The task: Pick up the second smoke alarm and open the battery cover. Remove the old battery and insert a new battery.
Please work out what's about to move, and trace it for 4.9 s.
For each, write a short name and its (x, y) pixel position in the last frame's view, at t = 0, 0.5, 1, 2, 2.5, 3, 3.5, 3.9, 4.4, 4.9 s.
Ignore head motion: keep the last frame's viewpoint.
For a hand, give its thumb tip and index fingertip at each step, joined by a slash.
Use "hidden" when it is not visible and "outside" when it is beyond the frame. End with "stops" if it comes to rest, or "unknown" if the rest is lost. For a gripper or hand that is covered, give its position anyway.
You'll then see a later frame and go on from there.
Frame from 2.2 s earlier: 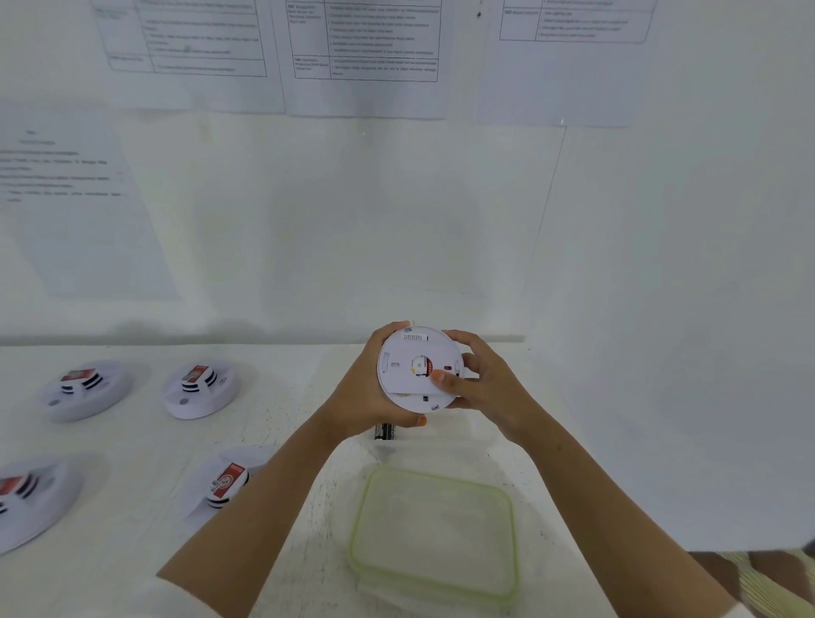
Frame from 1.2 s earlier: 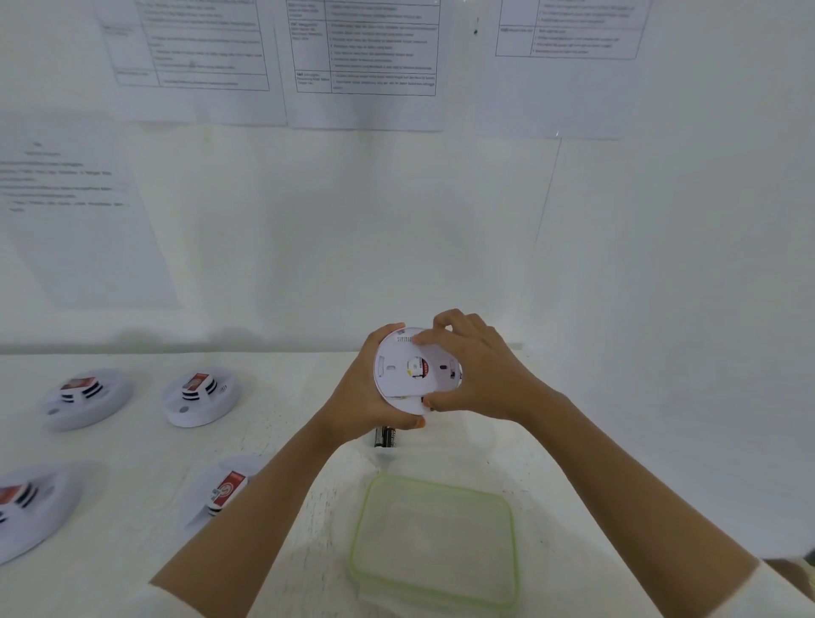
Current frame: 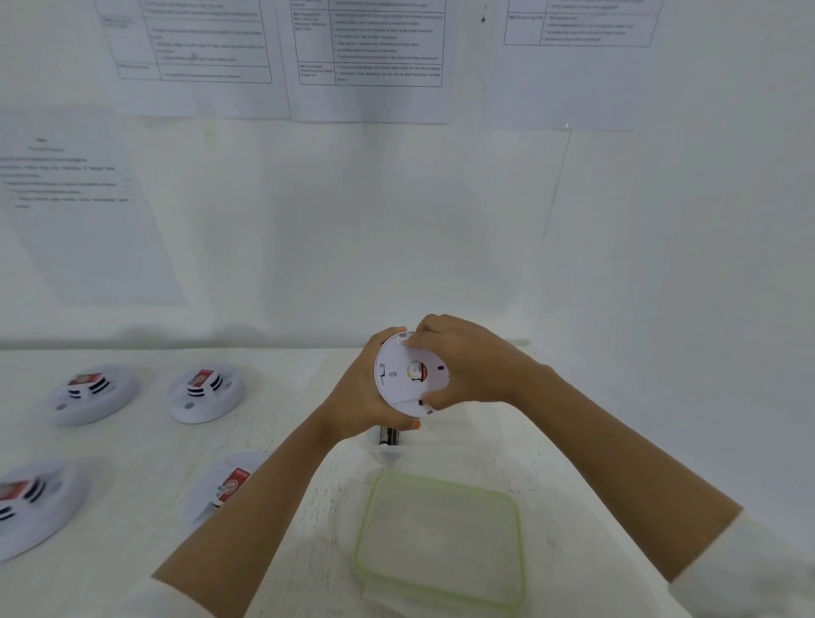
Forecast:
white round smoke alarm: (416, 373) (413, 371) (414, 374) (363, 425) (386, 429) (379, 395) (375, 391) (377, 392) (381, 386) (379, 384)
white battery cover plate: (416, 371) (413, 370) (418, 375) (446, 538) stops
red AA battery: hidden hidden hidden (377, 447) (404, 455) (390, 404) (382, 398) (383, 395) (385, 388) (386, 386)
red AA battery: hidden hidden hidden (392, 421) (416, 431) (406, 397) (401, 391) hidden hidden hidden
left hand: (428, 418)/(421, 342) (419, 421)/(409, 336) (424, 424)/(419, 342) (386, 499)/(353, 379) (395, 514)/(374, 392) (384, 461)/(377, 357) (380, 450)/(377, 356) (383, 454)/(380, 356) (383, 443)/(381, 353) (382, 440)/(377, 352)
right hand: (419, 400)/(407, 345) (416, 398)/(400, 343) (423, 410)/(418, 356) (452, 575)/(438, 503) (395, 472)/(383, 410) (397, 410)/(388, 373) (388, 408)/(385, 370) (396, 414)/(408, 391) (398, 409)/(408, 395) (395, 400)/(402, 391)

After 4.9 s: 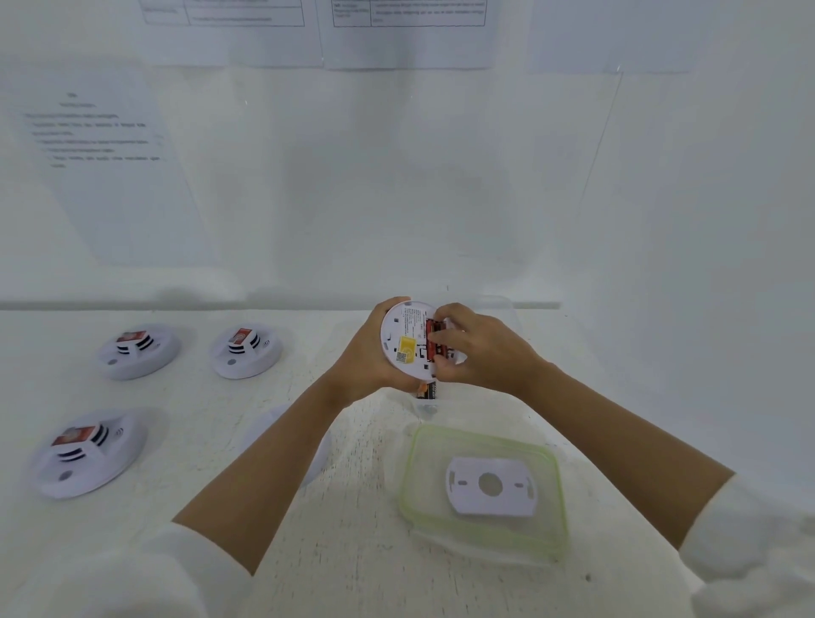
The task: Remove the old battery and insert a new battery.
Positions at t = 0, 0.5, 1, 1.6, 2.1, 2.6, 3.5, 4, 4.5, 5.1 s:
white round smoke alarm: (419, 340) (421, 345) (420, 340) (418, 336) (402, 327) (404, 331) (424, 333) (429, 327) (412, 318) (403, 306)
red AA battery: (430, 340) (434, 345) (434, 339) (433, 340) (464, 324) (443, 386) stops
red AA battery: hidden hidden hidden (443, 337) (426, 327) (426, 332) (447, 333) (457, 322) (459, 386) (453, 390)
left hand: (424, 394)/(415, 309) (427, 398)/(418, 314) (425, 394)/(417, 310) (424, 388)/(411, 304) (409, 380)/(394, 294) (411, 382)/(395, 300) (437, 390)/(414, 302) (438, 382)/(421, 295) (420, 370)/(404, 288) (412, 354)/(395, 278)
right hand: (436, 356)/(441, 348) (436, 361)/(433, 339) (437, 348)/(437, 336) (430, 361)/(426, 318) (450, 340)/(467, 315) (444, 398)/(442, 377) (433, 325)/(448, 316) (447, 317)/(459, 306) (456, 387)/(463, 384) (449, 326)/(447, 317)

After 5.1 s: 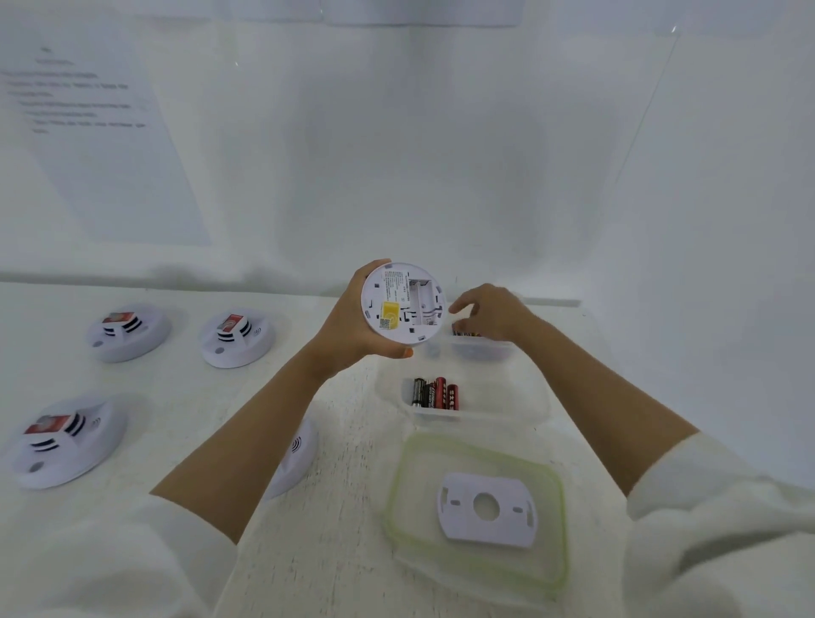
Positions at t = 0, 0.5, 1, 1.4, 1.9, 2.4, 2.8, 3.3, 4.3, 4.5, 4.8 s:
white round smoke alarm: (402, 303) (407, 304) (411, 306) (424, 319) (421, 333) (425, 331) (402, 303) (398, 291) (413, 311) (410, 321) (410, 326)
black AA battery: hidden hidden (466, 260) (448, 311) (437, 330) (440, 325) (416, 302) (410, 290) (429, 311) (426, 321) (427, 326)
black AA battery: hidden hidden hidden hidden hidden hidden hidden hidden (443, 296) (441, 307) (441, 324)
left hand: (409, 357)/(396, 271) (413, 354)/(401, 273) (417, 361)/(405, 274) (429, 383)/(420, 283) (423, 400)/(416, 295) (427, 401)/(421, 293) (406, 365)/(398, 269) (401, 341)/(393, 261) (418, 374)/(408, 274) (418, 387)/(406, 284) (417, 397)/(406, 287)
right hand: (454, 325)/(452, 313) (426, 332)/(428, 325) (461, 266)/(471, 244) (446, 328)/(441, 305) (438, 358)/(435, 320) (440, 349)/(442, 322) (465, 284)/(458, 274) (425, 334)/(425, 327) (433, 292)/(442, 271) (435, 304)/(439, 288) (441, 313)/(441, 301)

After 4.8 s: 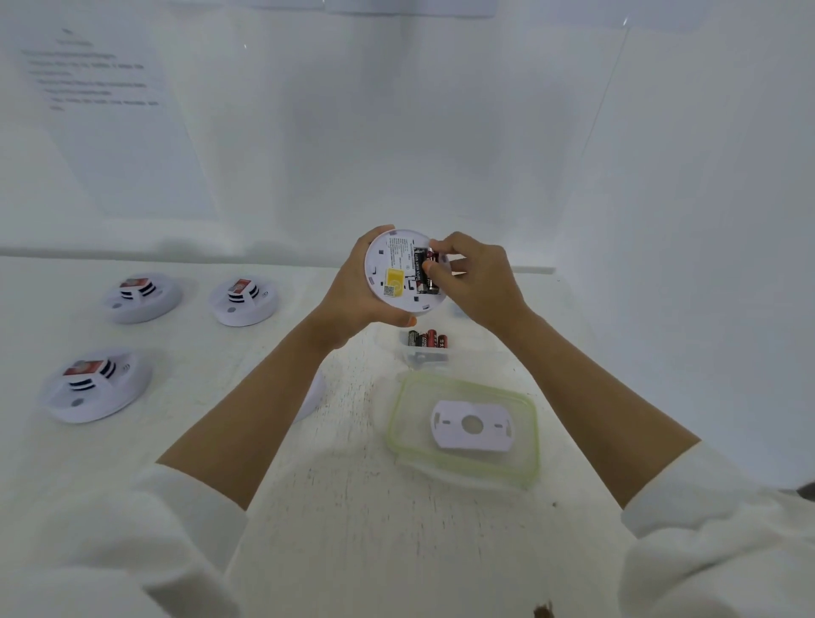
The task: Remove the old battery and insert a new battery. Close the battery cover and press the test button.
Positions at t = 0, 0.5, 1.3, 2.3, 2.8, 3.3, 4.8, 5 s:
white round smoke alarm: (406, 270) (407, 283) (379, 390) (390, 371) (404, 347) (414, 328) (410, 320) (411, 315)
white battery cover plate: (471, 424) (471, 424) (460, 421) (469, 423) (449, 328) (420, 327) (412, 319) (414, 313)
black AA battery: (420, 270) (421, 281) (392, 391) (404, 371) (419, 358) hidden hidden hidden
black AA battery: (432, 270) (433, 282) (405, 393) (417, 373) (432, 360) hidden hidden hidden
left hand: (413, 328)/(401, 240) (416, 345)/(402, 253) (375, 464)/(375, 348) (390, 439)/(383, 330) (407, 410)/(401, 309) (422, 384)/(428, 321) (419, 375)/(411, 293) (427, 371)/(410, 287)
right hand: (432, 260)/(432, 251) (447, 270)/(433, 258) (452, 441)/(445, 388) (472, 452)/(454, 395) (453, 362)/(438, 300) (419, 357)/(395, 296) (408, 343)/(398, 286) (408, 334)/(400, 278)

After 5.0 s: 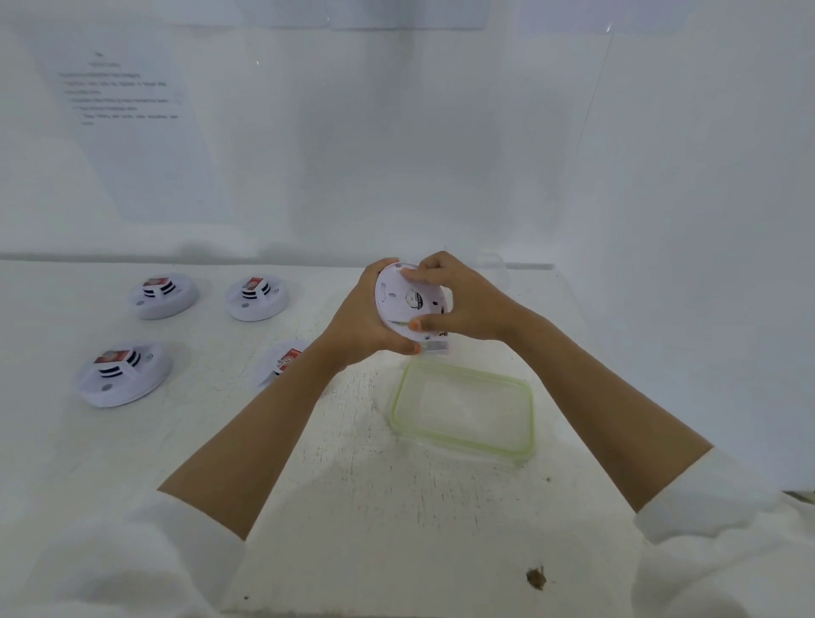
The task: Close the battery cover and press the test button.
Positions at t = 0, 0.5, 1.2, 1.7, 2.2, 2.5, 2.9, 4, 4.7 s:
white round smoke alarm: (411, 303) (378, 290) (321, 284) (333, 288) (338, 290) stops
left hand: (426, 355)/(411, 278) (397, 332)/(365, 224) (316, 302)/(318, 263) (330, 309)/(332, 269) (333, 308)/(333, 271) (333, 310)/(334, 272) (333, 312)/(335, 272) (328, 302)/(337, 275) (328, 302)/(337, 274)
right hand: (408, 320)/(401, 270) (369, 287)/(377, 259) (346, 275)/(346, 267) (328, 304)/(350, 268) (340, 308)/(369, 274) (340, 309)/(372, 275) (339, 311)/(372, 276) (359, 300)/(357, 276) (359, 297)/(357, 276)

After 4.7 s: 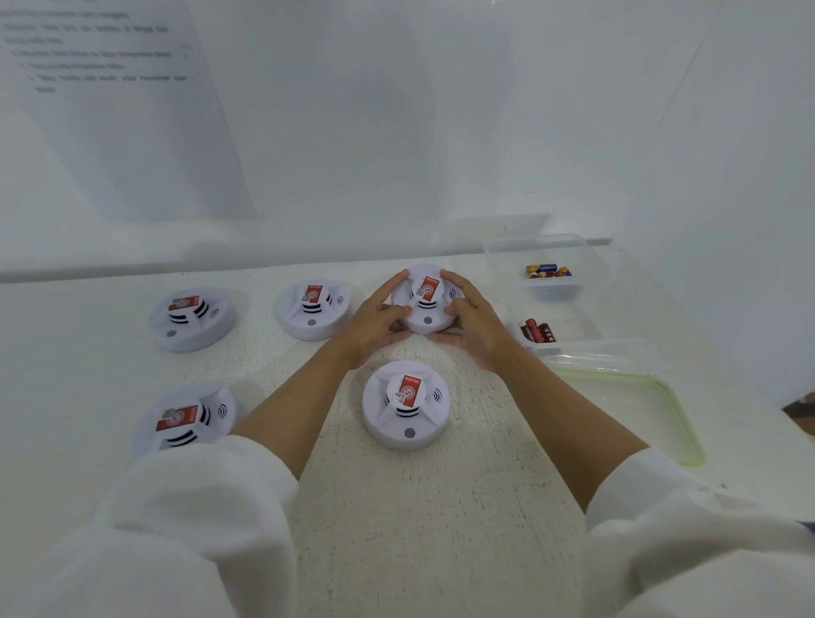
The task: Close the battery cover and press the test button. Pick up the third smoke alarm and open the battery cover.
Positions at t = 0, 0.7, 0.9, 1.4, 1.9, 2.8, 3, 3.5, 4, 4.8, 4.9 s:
white round smoke alarm: (313, 308) (313, 308) (313, 308) (313, 308) (313, 308) (313, 308) (313, 308) (313, 308) (316, 307) (342, 278) (363, 271)
left hand: (410, 308)/(411, 273) (410, 310)/(410, 273) (410, 310)/(410, 274) (412, 308)/(409, 274) (410, 308)/(410, 275) (418, 296)/(416, 270) (412, 291)/(411, 268) (294, 293)/(285, 259) (302, 346)/(296, 289) (330, 319)/(319, 255) (352, 310)/(336, 244)
right hand: (446, 299)/(438, 274) (446, 299)/(437, 275) (447, 302)/(438, 275) (446, 299)/(437, 274) (448, 300)/(438, 274) (458, 295)/(444, 274) (456, 290)/(450, 269) (331, 319)/(349, 265) (317, 343)/(346, 282) (345, 316)/(364, 253) (367, 311)/(384, 246)

